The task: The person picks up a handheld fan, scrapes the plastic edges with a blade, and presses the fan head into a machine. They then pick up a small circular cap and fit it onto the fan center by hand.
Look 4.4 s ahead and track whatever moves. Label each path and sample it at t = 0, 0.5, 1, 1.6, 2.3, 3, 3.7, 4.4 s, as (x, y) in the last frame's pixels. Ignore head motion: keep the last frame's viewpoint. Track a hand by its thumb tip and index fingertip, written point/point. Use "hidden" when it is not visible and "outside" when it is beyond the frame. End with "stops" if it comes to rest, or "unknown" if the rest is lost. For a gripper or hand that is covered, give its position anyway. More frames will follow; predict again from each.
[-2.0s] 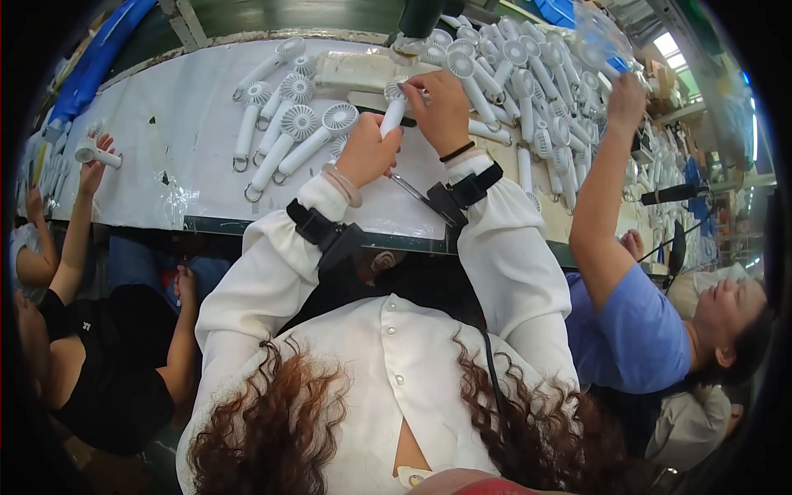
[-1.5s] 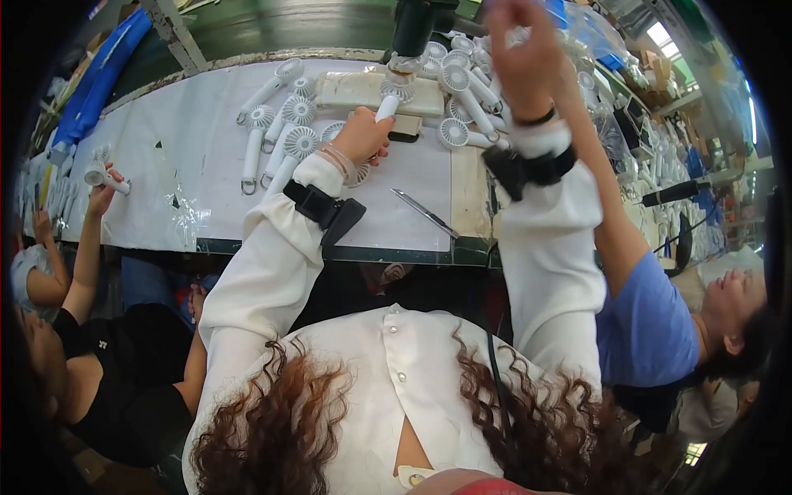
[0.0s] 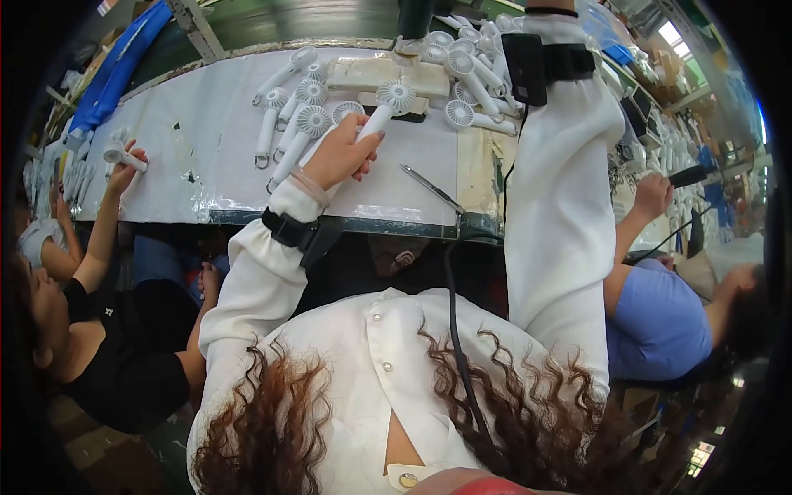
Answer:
white handheld fan: (380, 116) (352, 160) (359, 167) (363, 163) (363, 156) (366, 154) (359, 159) (359, 159)
white handheld fan: (527, 161) (527, 161) (526, 168) (471, 157) (447, 154) (442, 153) (442, 153) hidden
white handheld fan: hidden hidden hidden hidden hidden (570, 113) (448, 124) (403, 162)
small round cap: hidden hidden hidden hidden hidden hidden (462, 124) (432, 151)
left hand: (377, 137)/(373, 132) (349, 179)/(341, 167) (347, 186)/(341, 170) (350, 182)/(345, 163) (354, 174)/(346, 162) (351, 175)/(342, 159) (418, 137)/(420, 124) (399, 139)/(415, 140)
right hand: outside (440, 217)/(433, 208) (528, 188)/(536, 172) (521, 155)/(495, 152) (481, 160)/(486, 146) (568, 113)/(571, 106) (439, 143)/(448, 140) (433, 163)/(436, 140)

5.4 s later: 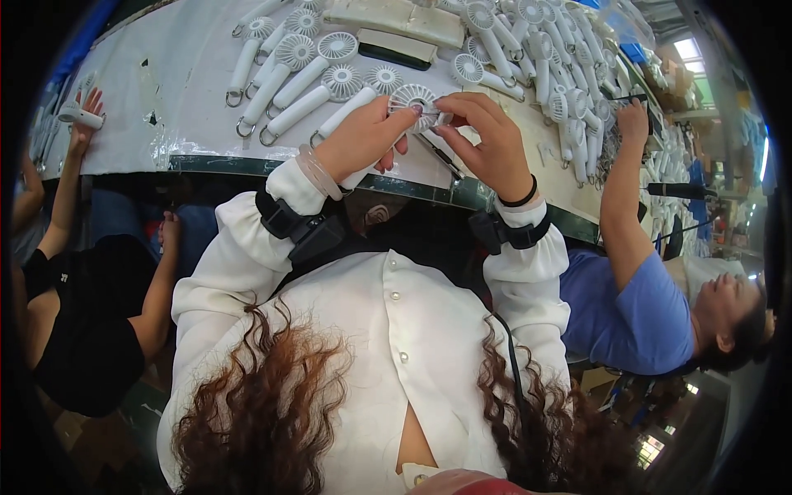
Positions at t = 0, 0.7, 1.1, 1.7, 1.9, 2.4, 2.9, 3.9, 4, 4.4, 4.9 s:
white handheld fan: (389, 134) (383, 145) (383, 141) (385, 143) (385, 140) (385, 143) (382, 141) (387, 112) (388, 114) (389, 117) (391, 130)
small round cap: (438, 116) (433, 114) (424, 113) (422, 109) (420, 105) (417, 105) (414, 103) (423, 87) (420, 90) stops
left hand: (418, 113)/(405, 128) (419, 119)/(407, 134) (413, 116)/(408, 131) (408, 112)/(416, 133) (408, 110)/(414, 130) (407, 115)/(408, 131) (405, 112)/(405, 125) (409, 104)/(393, 112) (409, 105)/(392, 114) (411, 110)/(393, 117) (408, 107)/(404, 116)
right hand: (440, 131)/(438, 105) (441, 120)/(433, 97) (436, 125)/(427, 107) (437, 122)/(424, 108) (442, 118)/(424, 106) (441, 127)/(423, 109) (443, 125)/(417, 108) (422, 86)/(414, 67) (422, 88)/(414, 68) (424, 92)/(413, 72) (426, 87)/(414, 75)

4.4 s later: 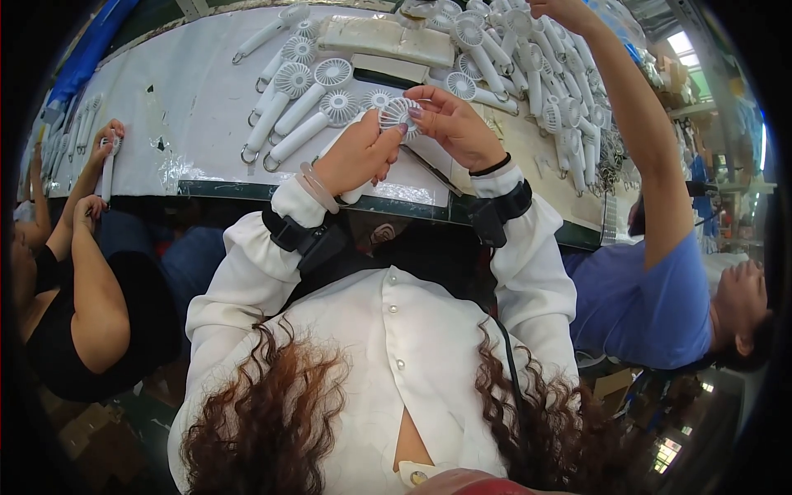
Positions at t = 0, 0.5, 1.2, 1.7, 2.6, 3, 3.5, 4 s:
white handheld fan: (382, 140) (385, 152) (384, 156) (383, 159) (377, 158) (377, 157) (378, 151) (381, 145)
left hand: (402, 132)/(386, 139) (399, 129)/(396, 137) (395, 129)/(401, 138) (395, 132)/(402, 146) (394, 131)/(392, 143) (395, 128)/(388, 143) (396, 125)/(397, 135) (393, 123)/(396, 130)
right hand: (414, 113)/(403, 95) (415, 109)/(404, 97) (416, 109)/(403, 98) (419, 117)/(410, 107) (429, 134)/(407, 120) (429, 140)/(406, 122) (423, 139)/(411, 113) (409, 120)/(401, 92)

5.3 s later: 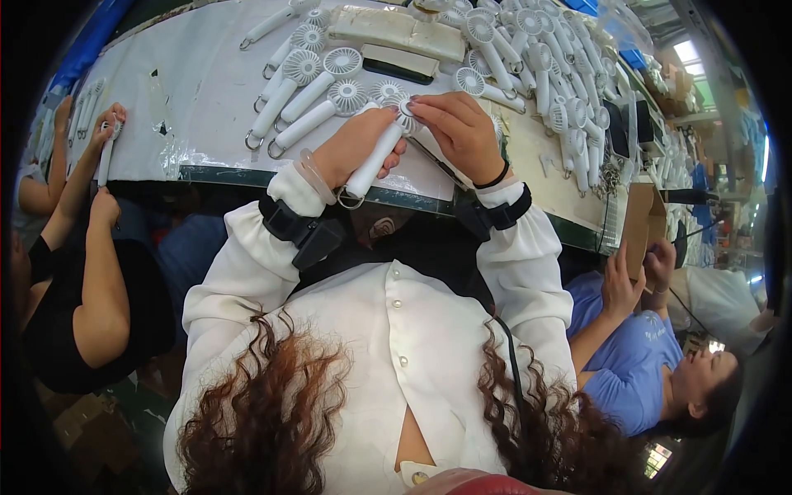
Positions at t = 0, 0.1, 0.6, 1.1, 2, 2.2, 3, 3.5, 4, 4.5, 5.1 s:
white handheld fan: (382, 147) (382, 148) (383, 149) (381, 150) (379, 149) (380, 148) (411, 107) (405, 58) (399, 50) stops
metal press lever: hidden hidden hidden hidden hidden hidden hidden outside outside outside (494, 30)
left hand: (393, 111)/(398, 133) (391, 112)/(397, 134) (396, 116)/(397, 134) (398, 121)/(389, 135) (392, 119)/(391, 131) (399, 119)/(389, 135) (412, 132)/(399, 113) (406, 74)/(385, 61) (402, 62)/(382, 55) (406, 57)/(385, 48) (403, 57)/(383, 47)
right hand: (427, 121)/(416, 105) (430, 125)/(416, 108) (434, 137)/(414, 111) (432, 141)/(413, 114) (431, 134)/(414, 114) (430, 126)/(419, 106) (435, 80)/(433, 67) (421, 40)/(428, 37) (462, 18)/(462, 14) unknown

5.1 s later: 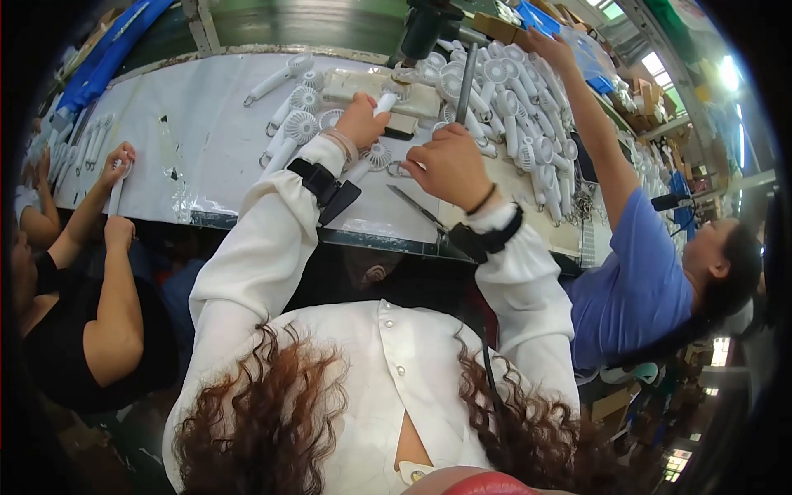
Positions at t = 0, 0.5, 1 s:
white handheld fan: (386, 103) (370, 133) (383, 176)
left hand: (389, 115)/(372, 106) (368, 154)/(352, 141) (376, 191)/(383, 190)
right hand: (414, 164)/(419, 161) outside (442, 211)/(440, 195)

